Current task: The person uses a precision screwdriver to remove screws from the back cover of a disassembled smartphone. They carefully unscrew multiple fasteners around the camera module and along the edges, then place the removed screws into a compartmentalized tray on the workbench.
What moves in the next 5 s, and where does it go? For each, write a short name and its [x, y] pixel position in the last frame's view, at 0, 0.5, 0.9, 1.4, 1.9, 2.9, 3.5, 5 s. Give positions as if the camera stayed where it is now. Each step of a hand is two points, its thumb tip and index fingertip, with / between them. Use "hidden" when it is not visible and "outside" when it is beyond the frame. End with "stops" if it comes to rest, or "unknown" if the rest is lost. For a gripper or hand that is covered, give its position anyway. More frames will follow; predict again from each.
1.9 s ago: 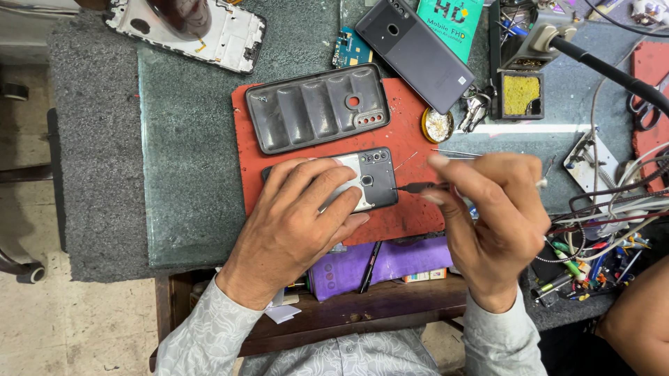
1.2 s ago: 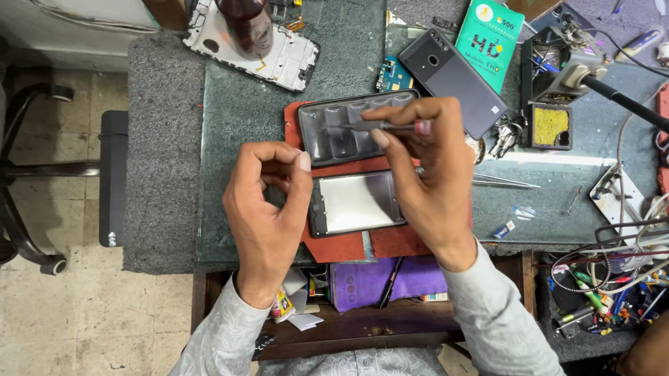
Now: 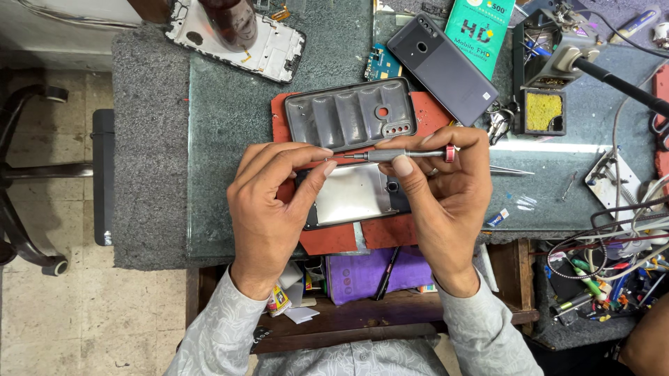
grey precision screwdriver with red cap: [397, 155] [404, 157] [400, 162] [391, 175] [457, 207] [434, 213] [431, 213] [430, 191]
left hand: [332, 167]/[325, 157] [332, 167]/[328, 160] [335, 168]/[329, 161] [339, 171]/[337, 159] [323, 156]/[311, 164] [319, 159]/[311, 164] [356, 186]/[347, 182] [358, 203]/[352, 197]
right hand: [399, 160]/[428, 144] [404, 161]/[434, 147] [401, 169]/[429, 159] [392, 180]/[406, 164] [447, 209]/[482, 182] [432, 218]/[435, 190] [418, 212]/[427, 187] [433, 192]/[463, 180]

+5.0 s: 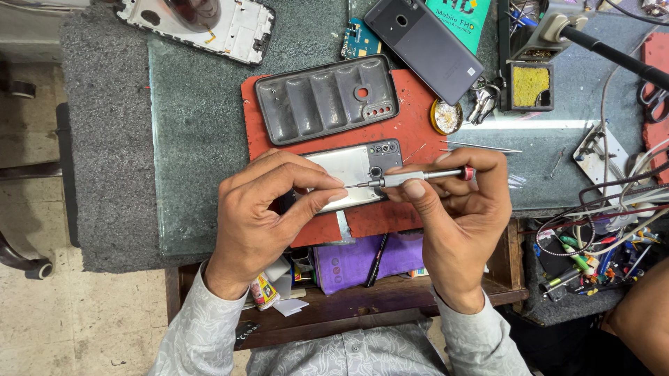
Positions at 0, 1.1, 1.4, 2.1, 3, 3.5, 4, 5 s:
grey precision screwdriver with red cap: [413, 178] [448, 201] [434, 204] [422, 202] [417, 195] [418, 196] [417, 195] [371, 110]
left hand: [337, 194]/[330, 188] [337, 176]/[330, 150] [328, 168]/[328, 156] [326, 168]/[329, 158] [324, 164]/[327, 156] [323, 164]/[326, 155] [319, 162]/[323, 153] [278, 143]/[261, 111]
right hand: [415, 179]/[447, 165] [442, 204]/[487, 182] [428, 207]/[459, 180] [426, 210]/[439, 177] [425, 196]/[430, 165] [424, 200]/[425, 173] [410, 204]/[418, 166] [364, 119]/[394, 103]

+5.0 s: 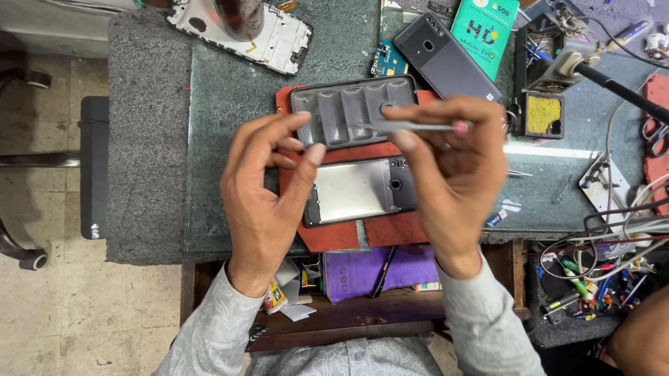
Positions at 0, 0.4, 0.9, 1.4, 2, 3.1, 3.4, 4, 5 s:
grey precision screwdriver with red cap: [410, 126] [468, 224] [473, 242] [468, 249] [466, 256] [455, 193] stops
left hand: [320, 150]/[307, 119] [398, 222]/[393, 189] [416, 253]/[420, 235] [401, 258]/[402, 253] [405, 268]/[404, 261] [355, 219]/[331, 171] [354, 218]/[332, 173] [351, 215]/[330, 176] [347, 210]/[330, 176]
right hand: [402, 134]/[433, 121] [473, 229]/[503, 215] [479, 248]/[507, 231] [474, 256]/[502, 238] [469, 256]/[492, 246] [452, 195]/[474, 168] [449, 195]/[469, 168] [439, 195]/[460, 169] [440, 190]/[455, 161]

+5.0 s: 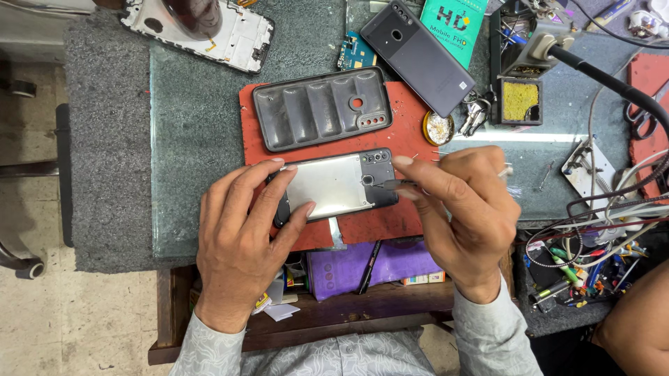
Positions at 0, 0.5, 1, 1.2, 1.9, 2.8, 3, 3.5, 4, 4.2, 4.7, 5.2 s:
grey precision screwdriver with red cap: [406, 185] [421, 159] [313, 96] [339, 109] [433, 130] [413, 140] [414, 143] [399, 167] [419, 157] [419, 152] [420, 149] [408, 164]
left hand: [311, 206]/[291, 173] [309, 206]/[288, 172] [306, 208]/[284, 176] [302, 204]/[282, 172] [360, 146]/[352, 109] [347, 148]/[342, 138] [346, 146]/[341, 135] [348, 151]/[347, 142] [345, 150]/[345, 142] [349, 149]/[347, 141] [353, 152]/[351, 141] [350, 154]/[350, 146]
right hand: [398, 182]/[405, 151] [403, 166]/[418, 131] [310, 101]/[318, 93] [341, 117]/[353, 102] [446, 131]/[463, 120] [425, 140]/[448, 128] [421, 144]/[446, 138] [390, 169]/[422, 158] [420, 161]/[454, 150] [425, 155]/[458, 144] [427, 152]/[458, 139] [408, 169]/[446, 155]

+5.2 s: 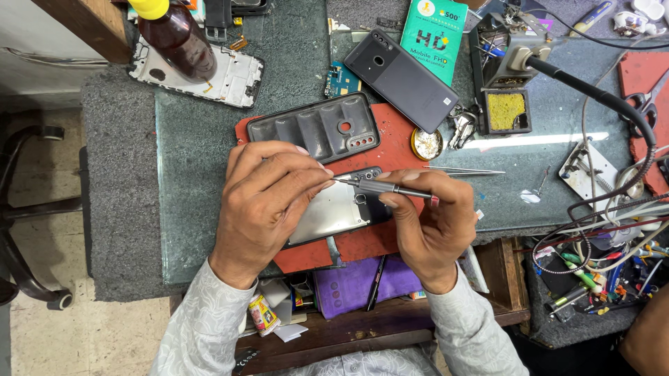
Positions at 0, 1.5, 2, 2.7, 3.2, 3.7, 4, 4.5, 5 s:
grey precision screwdriver with red cap: [385, 189] [351, 147] [351, 146] [361, 157] [382, 172] stops
left hand: [328, 184]/[326, 178] [298, 166]/[297, 164] [298, 165]/[299, 165] [299, 169]/[290, 170] [319, 189]/[314, 179] [323, 191]/[320, 183] stops

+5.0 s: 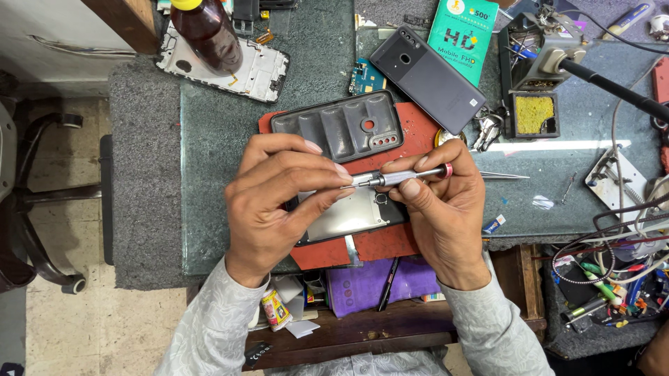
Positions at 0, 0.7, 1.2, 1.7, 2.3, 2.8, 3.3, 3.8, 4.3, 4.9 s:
grey precision screwdriver with red cap: [402, 176] [452, 185] [437, 179] [435, 178] [437, 179] [437, 181] [434, 184] [427, 184] [418, 168] hidden
left hand: [346, 192]/[344, 182] [343, 174]/[339, 170] [359, 200]/[360, 183] [362, 202]/[363, 184] [361, 201]/[362, 184] [361, 200]/[362, 184] [361, 201]/[362, 185] [364, 199]/[365, 185] [371, 198]/[382, 177] [371, 195]/[381, 178]
right hand: [409, 180]/[426, 166] [448, 183]/[483, 162] [436, 179]/[467, 168] [433, 179]/[462, 169] [436, 180]/[464, 170] [436, 183]/[464, 170] [431, 185]/[461, 175] [422, 186]/[449, 167] [415, 166]/[407, 126] [408, 172]/[409, 138]

